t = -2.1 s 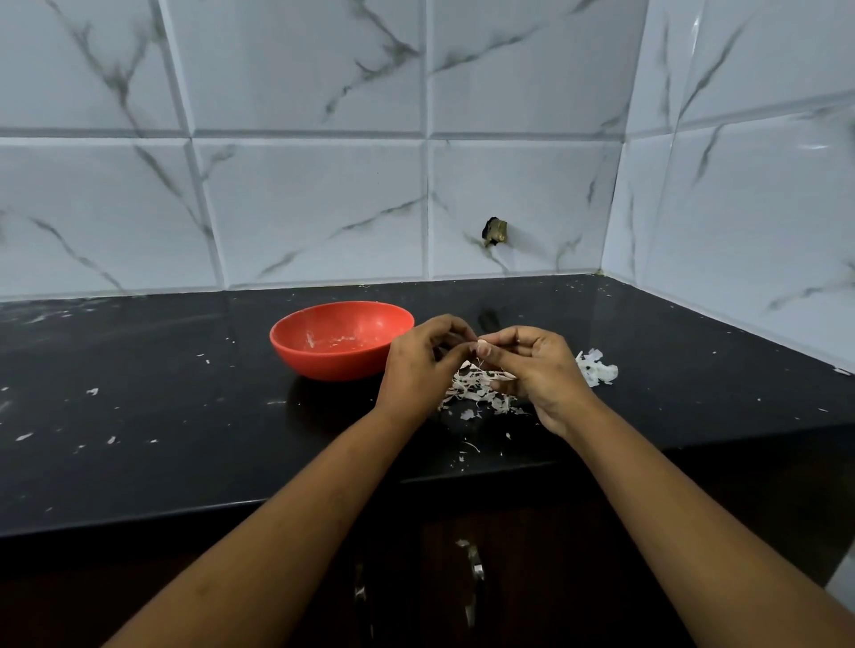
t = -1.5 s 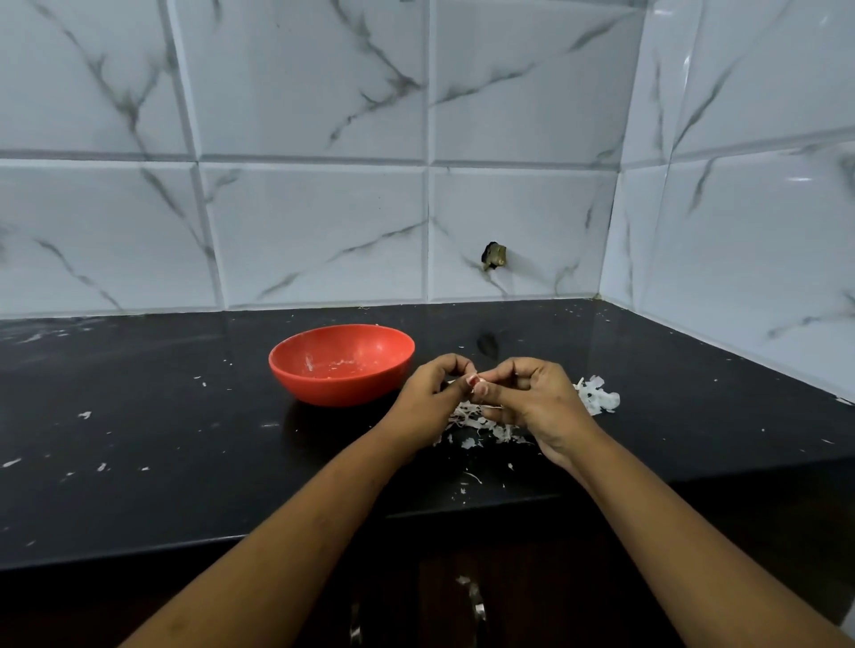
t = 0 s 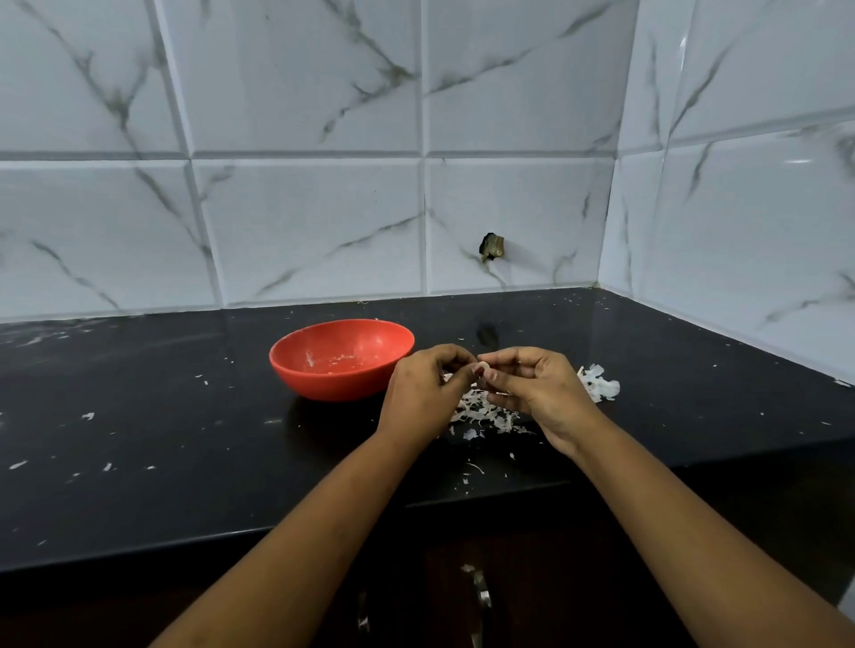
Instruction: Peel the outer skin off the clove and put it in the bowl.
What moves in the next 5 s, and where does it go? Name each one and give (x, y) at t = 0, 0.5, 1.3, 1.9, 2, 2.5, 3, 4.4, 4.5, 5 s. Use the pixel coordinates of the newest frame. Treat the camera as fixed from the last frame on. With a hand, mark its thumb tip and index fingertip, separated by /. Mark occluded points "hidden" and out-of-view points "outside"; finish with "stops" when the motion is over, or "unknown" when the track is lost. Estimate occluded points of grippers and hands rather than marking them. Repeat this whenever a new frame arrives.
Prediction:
small garlic clove: (478, 366) (480, 366) (477, 365) (478, 369) (477, 369) (477, 370) (506, 352) (482, 371) stops
left hand: (476, 364)/(478, 366) (471, 366)/(476, 368) (467, 369)/(473, 370) (473, 369)/(479, 373) (473, 372)/(479, 375) (469, 372)/(474, 376) (458, 374)/(466, 377) (475, 369)/(476, 367) stops
right hand: (480, 373)/(477, 360) (478, 373)/(476, 361) (475, 371)/(472, 360) (483, 369)/(474, 358) (484, 371)/(472, 360) (479, 371)/(470, 361) (507, 346)/(503, 343) (481, 375)/(477, 368) stops

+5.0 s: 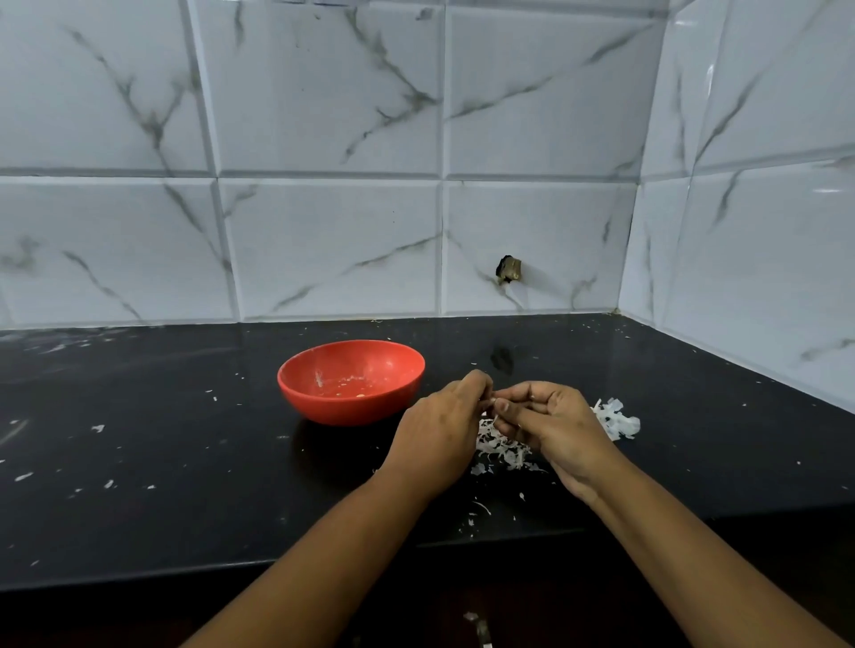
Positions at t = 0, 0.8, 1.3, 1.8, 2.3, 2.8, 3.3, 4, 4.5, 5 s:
left hand: (481, 396)/(487, 391) (470, 406)/(476, 399) (484, 391)/(480, 394) (487, 400)/(478, 421) (494, 401)/(484, 426) (484, 400)/(494, 398) (492, 406)/(488, 424) (490, 414)/(482, 432) (487, 414)/(471, 435) (494, 398)/(495, 397)
right hand: (493, 406)/(488, 401) (505, 398)/(493, 385) (490, 403)/(482, 391) (496, 412)/(485, 404) (511, 405)/(493, 397) (497, 404)/(486, 382) (493, 402)/(484, 390) (491, 410)/(486, 400) (488, 416)/(479, 397) (489, 411)/(489, 392)

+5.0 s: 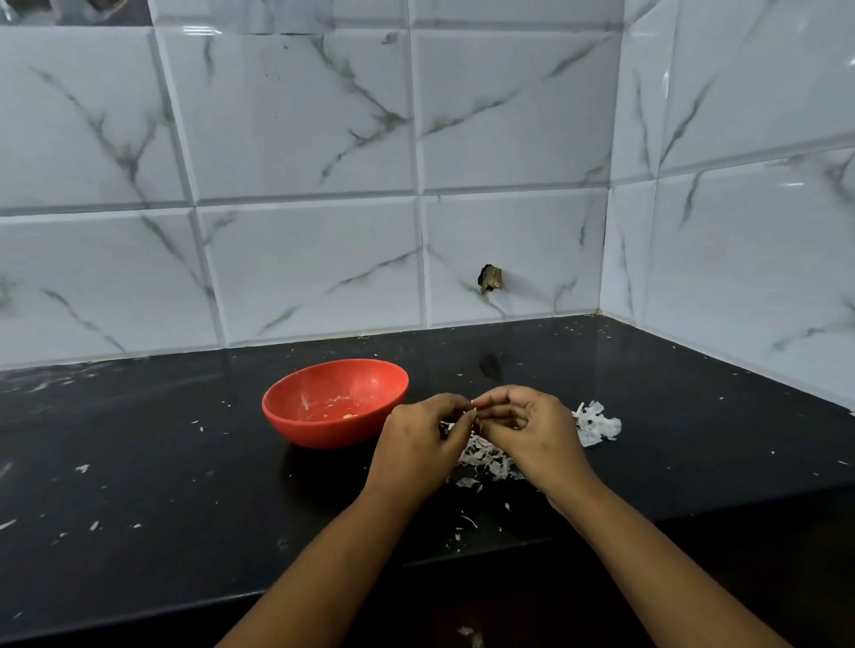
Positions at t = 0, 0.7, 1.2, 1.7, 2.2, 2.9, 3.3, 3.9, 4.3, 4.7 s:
left hand: (476, 411)/(478, 409) (463, 418)/(473, 416) (462, 418)/(468, 417) (462, 415)/(469, 415) (465, 411)/(479, 413) (463, 415)/(477, 418) (466, 413)/(471, 417) (471, 423)/(465, 427) (462, 417)/(464, 406) (455, 415)/(467, 387)
right hand: (472, 423)/(471, 405) (469, 420)/(468, 407) (467, 422)/(460, 402) (472, 418)/(466, 401) (473, 415)/(465, 400) (473, 420)/(464, 402) (470, 419)/(465, 400) (490, 408)/(477, 388) (491, 408)/(476, 396) (485, 404)/(473, 398)

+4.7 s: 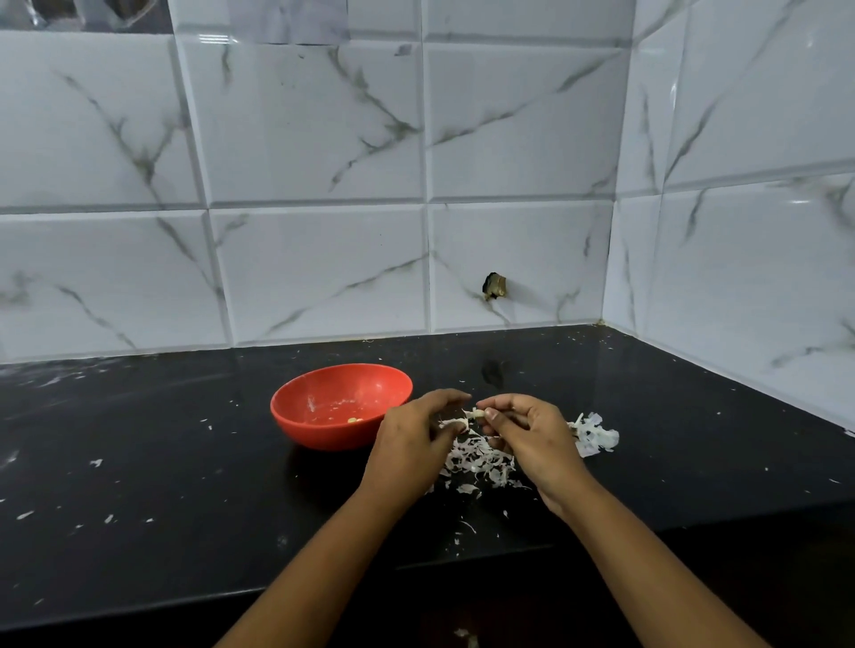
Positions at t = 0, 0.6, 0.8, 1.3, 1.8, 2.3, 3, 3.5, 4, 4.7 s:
small garlic clove: (478, 413) (373, 384) (356, 419) stops
left hand: (457, 423)/(469, 396) (375, 377)/(379, 378) (363, 407)/(364, 405) (393, 368)/(403, 368) (465, 416)/(473, 417) (460, 405)/(465, 407) (455, 404)/(460, 398) (462, 405)/(468, 403) (460, 428)/(457, 414) (463, 406)/(453, 403)
right hand: (486, 412)/(475, 407) (464, 410)/(434, 404) (476, 416)/(432, 414) (456, 403)/(449, 404) (465, 417)/(463, 409) (464, 406)/(455, 401) (465, 410)/(451, 394) (467, 408)/(458, 399) (469, 411)/(465, 410) (460, 411)/(451, 418)

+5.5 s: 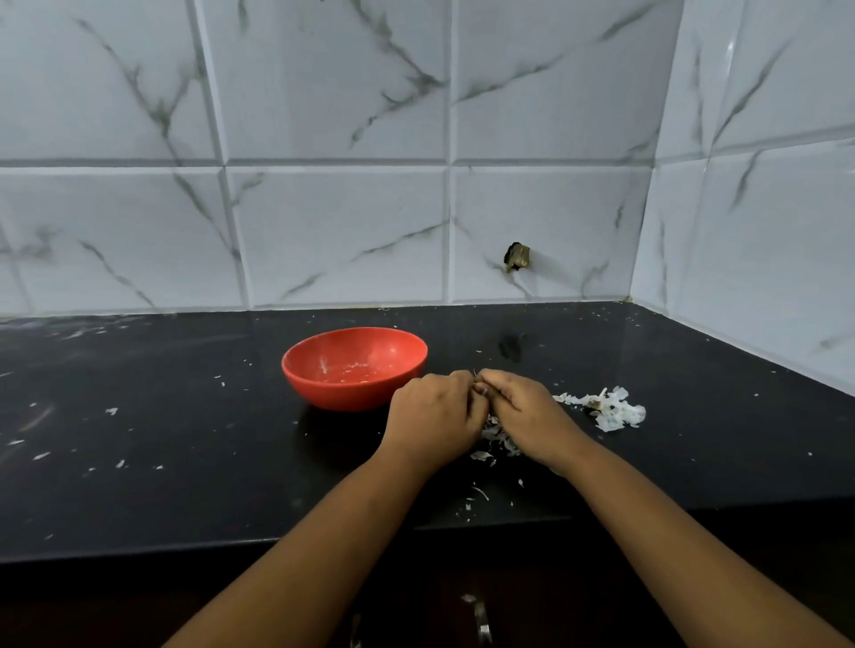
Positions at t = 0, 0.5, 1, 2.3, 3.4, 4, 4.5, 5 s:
small garlic clove: (477, 383) (477, 375) (482, 366) (480, 370) (500, 353) (487, 366) (482, 380) (480, 375)
left hand: (481, 386)/(464, 398) (465, 379)/(464, 405) (472, 370)/(463, 389) (475, 366)/(477, 366) (474, 375)/(483, 376) (474, 367)/(480, 364) (479, 377)/(482, 382) (475, 376)/(480, 380)
right hand: (475, 385)/(485, 408) (474, 376)/(472, 397) (483, 367)/(473, 375) (481, 370)/(468, 359) (501, 355)/(493, 349) (494, 363)/(481, 360) (486, 378)/(474, 371) (485, 373)/(472, 370)

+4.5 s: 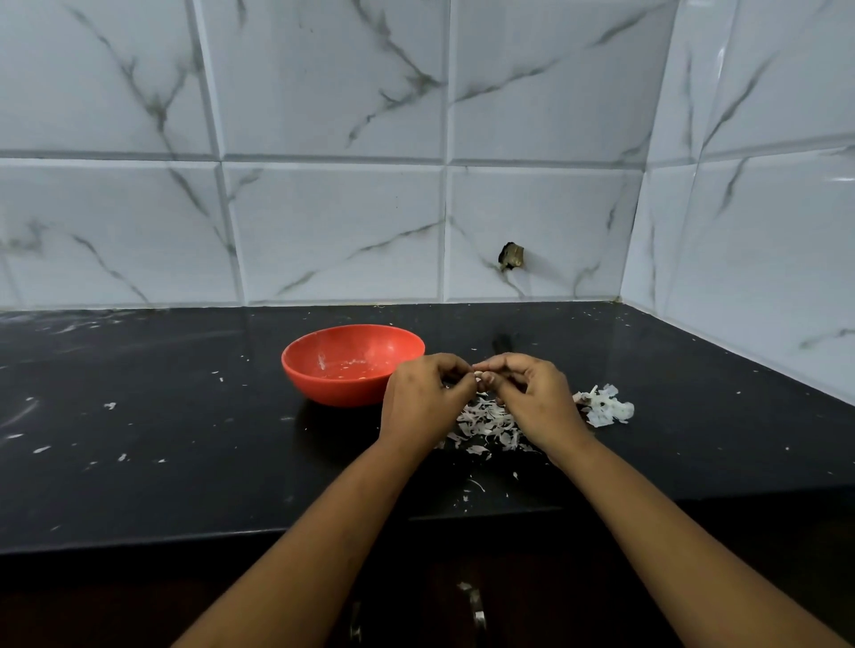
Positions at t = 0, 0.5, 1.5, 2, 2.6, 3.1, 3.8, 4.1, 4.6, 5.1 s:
left hand: (475, 374)/(478, 379) (472, 373)/(477, 377) (474, 375)/(486, 382) (470, 380)/(479, 393) (467, 376)/(478, 387) (458, 381)/(469, 395) (475, 368)/(471, 370) (484, 379)/(473, 393) (462, 383)/(466, 396) (467, 376)/(458, 404)
right hand: (482, 375)/(471, 368) (481, 370)/(469, 368) (488, 373)/(478, 370) (485, 379)/(477, 377) (482, 375)/(468, 367) (486, 367)/(469, 363) (486, 380)/(471, 369) (487, 388)/(495, 381) (483, 383)/(492, 368) (480, 385)/(468, 381)

